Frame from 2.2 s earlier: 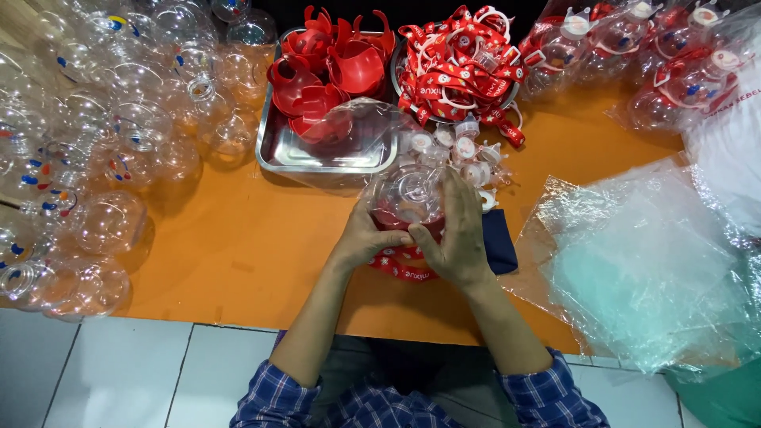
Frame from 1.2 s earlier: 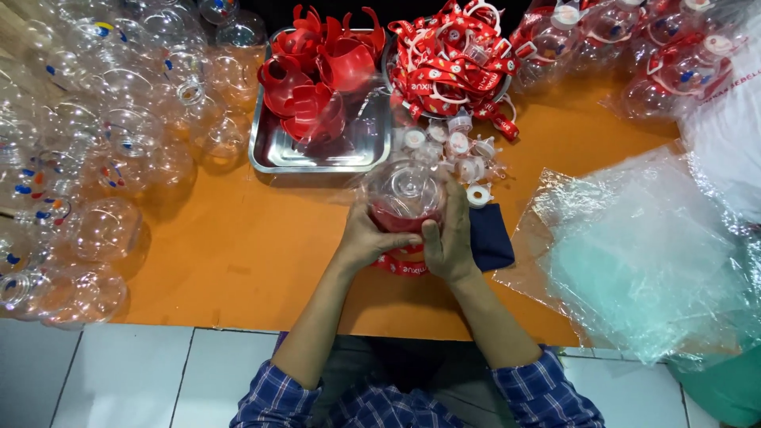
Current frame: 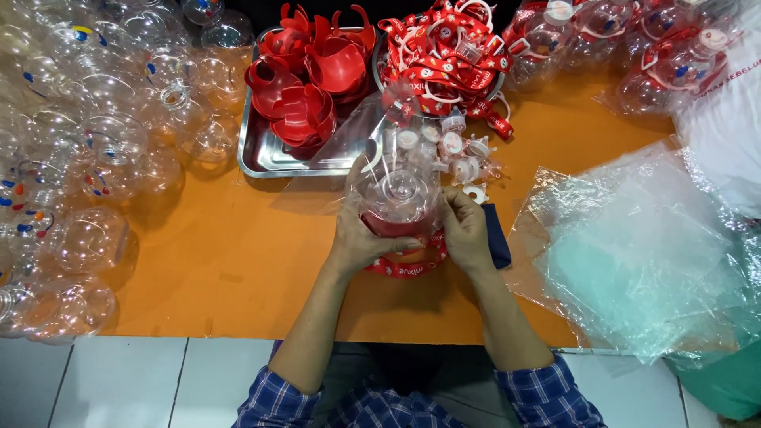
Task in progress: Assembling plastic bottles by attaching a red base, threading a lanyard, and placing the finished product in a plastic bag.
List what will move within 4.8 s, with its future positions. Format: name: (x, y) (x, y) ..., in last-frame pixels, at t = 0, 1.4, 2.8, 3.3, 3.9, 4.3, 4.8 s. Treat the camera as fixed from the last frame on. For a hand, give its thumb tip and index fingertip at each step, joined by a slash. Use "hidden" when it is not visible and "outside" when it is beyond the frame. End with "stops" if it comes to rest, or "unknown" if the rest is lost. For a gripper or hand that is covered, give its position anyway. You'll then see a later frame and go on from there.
clear bottle with red base and lanyard: (400, 202) (394, 199) (403, 258) (402, 251) (405, 222) (383, 179) (372, 182)
clear plastic bag: (375, 157) (386, 157) (406, 297) (408, 284) (397, 196) (363, 138) (351, 140)
left hand: (421, 251)/(364, 153) (414, 241)/(361, 151) (331, 192)/(385, 184) (334, 183)/(396, 195) (414, 285)/(364, 164) (402, 209)/(335, 141) (399, 225)/(348, 146)
right hand: (439, 195)/(433, 213) (439, 205)/(434, 162) (446, 184)/(421, 206) (476, 175)/(410, 199) (496, 183)/(449, 165) (395, 203)/(420, 139) (394, 205)/(399, 156)

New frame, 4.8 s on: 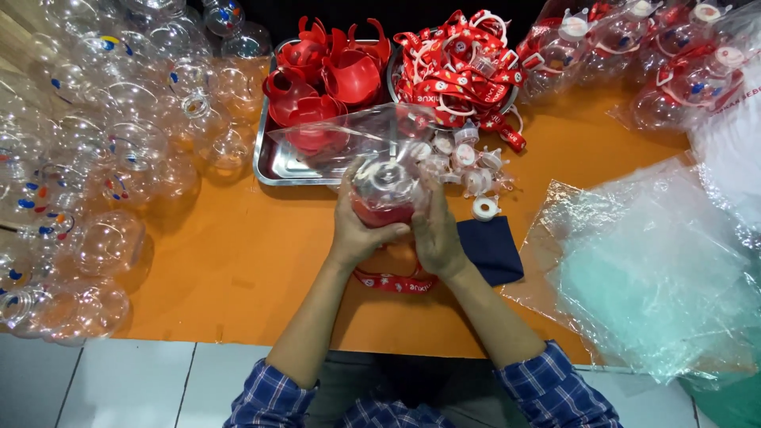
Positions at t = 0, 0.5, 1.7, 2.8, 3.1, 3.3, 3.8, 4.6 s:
clear bottle with red base and lanyard: (385, 193) (389, 204) (380, 199) (368, 204) (368, 202) (370, 203) (372, 205) (375, 210)
clear plastic bag: (366, 151) (379, 177) (363, 158) (349, 161) (350, 159) (351, 160) (352, 163) (359, 173)
left hand: (411, 235)/(362, 157) (413, 249)/(375, 171) (409, 237)/(351, 163) (392, 241)/(337, 172) (394, 242)/(340, 171) (394, 242)/(340, 172) (396, 242)/(342, 174) (400, 250)/(352, 176)
right hand: (407, 216)/(412, 167) (411, 232)/(419, 174) (417, 213)/(418, 172) (418, 207)/(406, 220) (408, 210)/(405, 215) (416, 203)/(410, 216) (407, 206)/(400, 214) (408, 217)/(414, 220)

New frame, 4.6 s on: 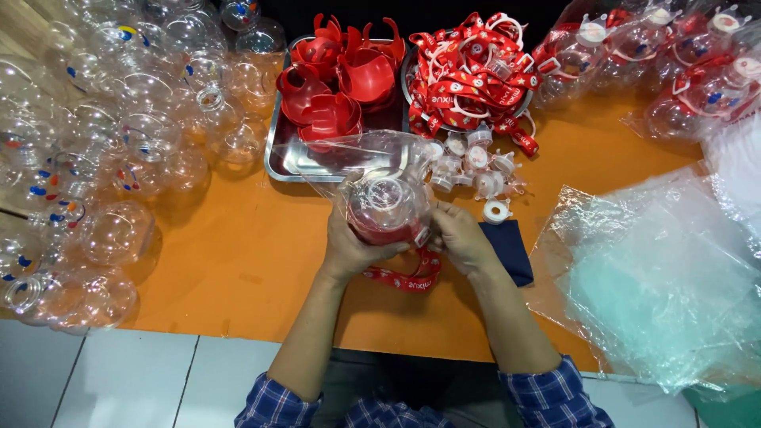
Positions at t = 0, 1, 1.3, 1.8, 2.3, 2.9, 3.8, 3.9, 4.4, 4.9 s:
clear bottle with red base and lanyard: (386, 209) (387, 206) (389, 210) (386, 241) (397, 233) (401, 238) (392, 230) stops
clear plastic bag: (371, 172) (376, 167) (379, 171) (375, 225) (397, 208) (405, 220) (385, 207) (386, 208) (390, 201) (389, 199)
left hand: (411, 251)/(364, 175) (413, 248)/(367, 172) (409, 252)/(362, 173) (397, 303)/(354, 199) (350, 224)/(363, 224) (367, 228)/(371, 232) (373, 232)/(371, 239) (375, 230)/(375, 237) (342, 236)/(356, 240) (366, 252)/(365, 248)
right hand: (418, 218)/(425, 221) (423, 215)/(423, 222) (428, 207)/(419, 225) (423, 227)/(418, 229) (425, 224)/(425, 235) (401, 224)/(399, 215) (410, 222)/(410, 225) (408, 220)/(408, 222) (408, 217)/(408, 225) (417, 226)/(419, 236)

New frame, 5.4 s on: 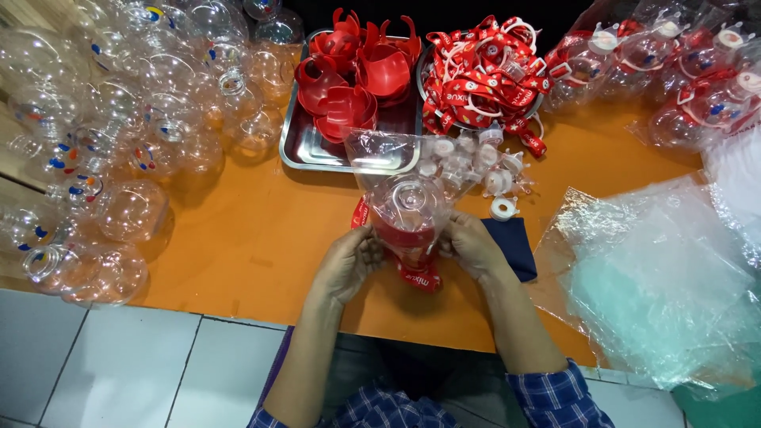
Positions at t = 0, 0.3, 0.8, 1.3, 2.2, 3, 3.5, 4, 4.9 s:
clear bottle with red base and lanyard: (408, 216) (406, 217) (406, 216) (406, 216) (404, 216) (417, 215) (405, 217) (394, 217) (429, 219)
clear plastic bag: (407, 187) (404, 186) (405, 186) (405, 191) (410, 199) (423, 202) (408, 201) (393, 205) (430, 211)
left hand: (370, 226)/(376, 235) (373, 227)/(375, 228) (366, 226)/(369, 230) (365, 224)/(367, 229) (364, 228)/(367, 233) (366, 230)/(362, 221) (371, 215)/(376, 219) (361, 214)/(371, 222) (396, 218)/(399, 237)
right hand: (428, 222)/(428, 224) (426, 221)/(423, 221) (425, 214)/(419, 208) (426, 215)/(421, 219) (438, 220)/(432, 225) (435, 223)/(430, 223) (429, 219)/(426, 231) (434, 221)/(433, 228) (444, 224)/(449, 225)

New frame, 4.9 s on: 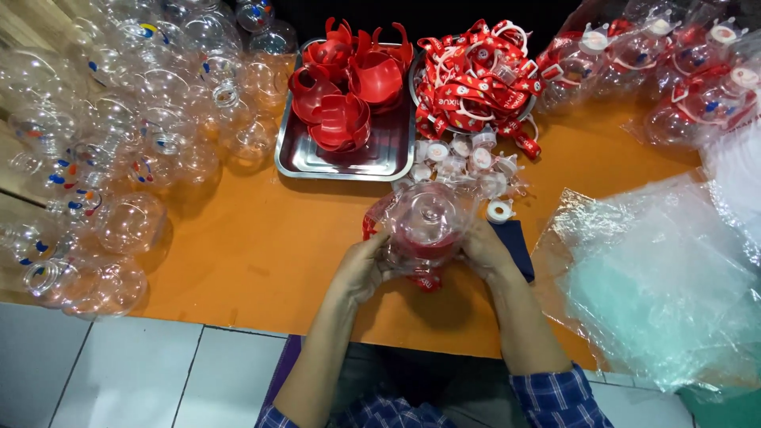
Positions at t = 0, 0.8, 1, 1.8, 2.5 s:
left hand: (392, 224)/(395, 243) (385, 236)/(379, 219) (384, 236)/(380, 218) (381, 230)/(382, 220) (388, 228)/(390, 227)
right hand: (440, 229)/(445, 230) (440, 228)/(444, 218) (442, 229)/(446, 215) (443, 229)/(450, 217) (451, 232)/(456, 232)

